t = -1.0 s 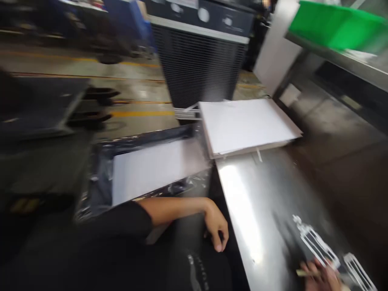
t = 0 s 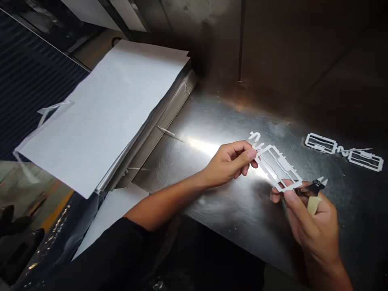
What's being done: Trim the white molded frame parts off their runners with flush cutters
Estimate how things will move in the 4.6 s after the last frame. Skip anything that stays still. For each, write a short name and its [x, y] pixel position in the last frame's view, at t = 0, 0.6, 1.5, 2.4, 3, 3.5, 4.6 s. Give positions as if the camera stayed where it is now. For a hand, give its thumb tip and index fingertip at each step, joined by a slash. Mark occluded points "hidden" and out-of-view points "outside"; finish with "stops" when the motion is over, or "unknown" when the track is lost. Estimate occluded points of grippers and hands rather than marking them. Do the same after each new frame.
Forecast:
flush cutters with pale yellow handles: [314, 189] [310, 187] [270, 194] [295, 186] [282, 180] [279, 181] [285, 180]
white molded frame part: [279, 168] [276, 169] [259, 165] [261, 163] [255, 165] [256, 171] [255, 163]
white S-shaped plastic runner: [255, 140] [257, 139] [273, 139] [281, 157] [284, 163] [287, 170] [294, 170]
left hand: [261, 152]/[253, 163] [263, 155]/[254, 162] [268, 159]/[260, 154] [268, 166]/[271, 169] [270, 162]/[266, 164] [271, 168]/[270, 169] [261, 148]/[260, 156]
right hand: [286, 192]/[282, 184] [294, 186]/[279, 184] [256, 192]/[252, 191] [295, 187]/[278, 178] [280, 186]/[293, 161] [280, 186]/[294, 160] [281, 187]/[291, 164]

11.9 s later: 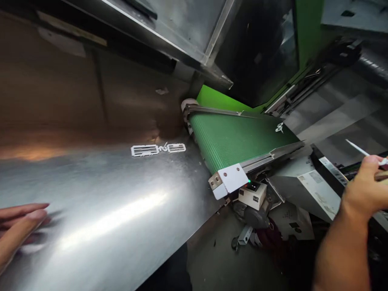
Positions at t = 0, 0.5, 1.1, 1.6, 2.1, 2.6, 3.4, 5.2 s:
flush cutters with pale yellow handles: hidden hidden [172, 140] [141, 178] [156, 160] [152, 159] [149, 162] hidden
white molded frame part: [145, 150] [145, 150] [147, 149] [77, 207] [21, 218] outside outside [5, 218]
white molded frame part with runner: [176, 148] [176, 148] [157, 158] [131, 171] [101, 174] [122, 178] [125, 180] [84, 195]

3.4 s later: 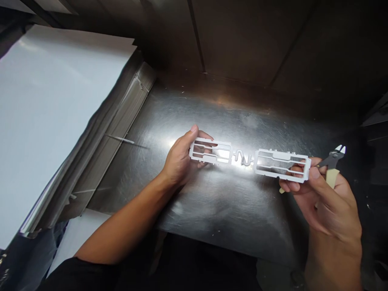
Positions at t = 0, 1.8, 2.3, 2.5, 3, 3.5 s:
flush cutters with pale yellow handles: [332, 163] hidden hidden hidden [317, 160] [329, 163]
white molded frame part with runner: [283, 166] [257, 166] [258, 167] [265, 166] [284, 163] [284, 160]
left hand: [205, 122]/[209, 144] [190, 116]/[220, 141] [179, 115]/[215, 143] [186, 115]/[216, 144] [197, 116]/[212, 142] [188, 108]/[209, 143]

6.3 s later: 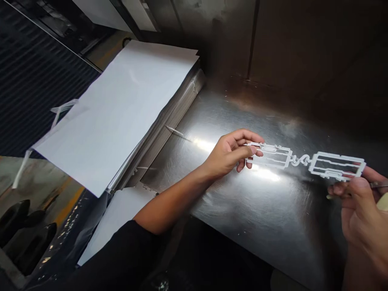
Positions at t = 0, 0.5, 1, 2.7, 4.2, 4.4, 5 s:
flush cutters with pale yellow handles: [381, 192] [336, 192] [296, 191] hidden hidden hidden [368, 200]
white molded frame part: [270, 155] [262, 161] [260, 160] [266, 173] [252, 150] [257, 165] [257, 190]
white molded frame part with runner: [337, 167] [333, 165] [331, 162] [303, 147] hidden hidden [293, 171]
left hand: [262, 148]/[261, 143] [278, 166]/[270, 161] [279, 161]/[267, 160] [286, 182]/[275, 174] [262, 139]/[263, 158] [265, 142]/[256, 166] [283, 176]/[273, 174]

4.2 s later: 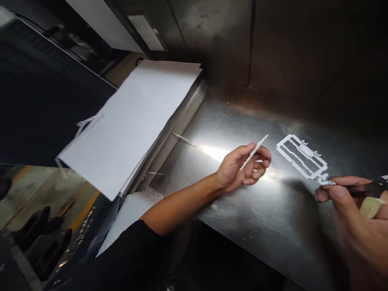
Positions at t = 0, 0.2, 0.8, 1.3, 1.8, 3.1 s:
flush cutters with pale yellow handles: hidden hidden [379, 200] [316, 184] [320, 183] [326, 191]
white molded frame part: [254, 152] [260, 166] [261, 191] [263, 181] [266, 186] [268, 190]
white molded frame part with runner: hidden hidden [297, 172] [292, 156] [297, 165] [299, 168]
left hand: [262, 141]/[266, 160] [266, 143]/[259, 167] [286, 176]/[277, 175] [279, 161]/[273, 167] [284, 167]/[274, 174] [285, 169]/[275, 181]

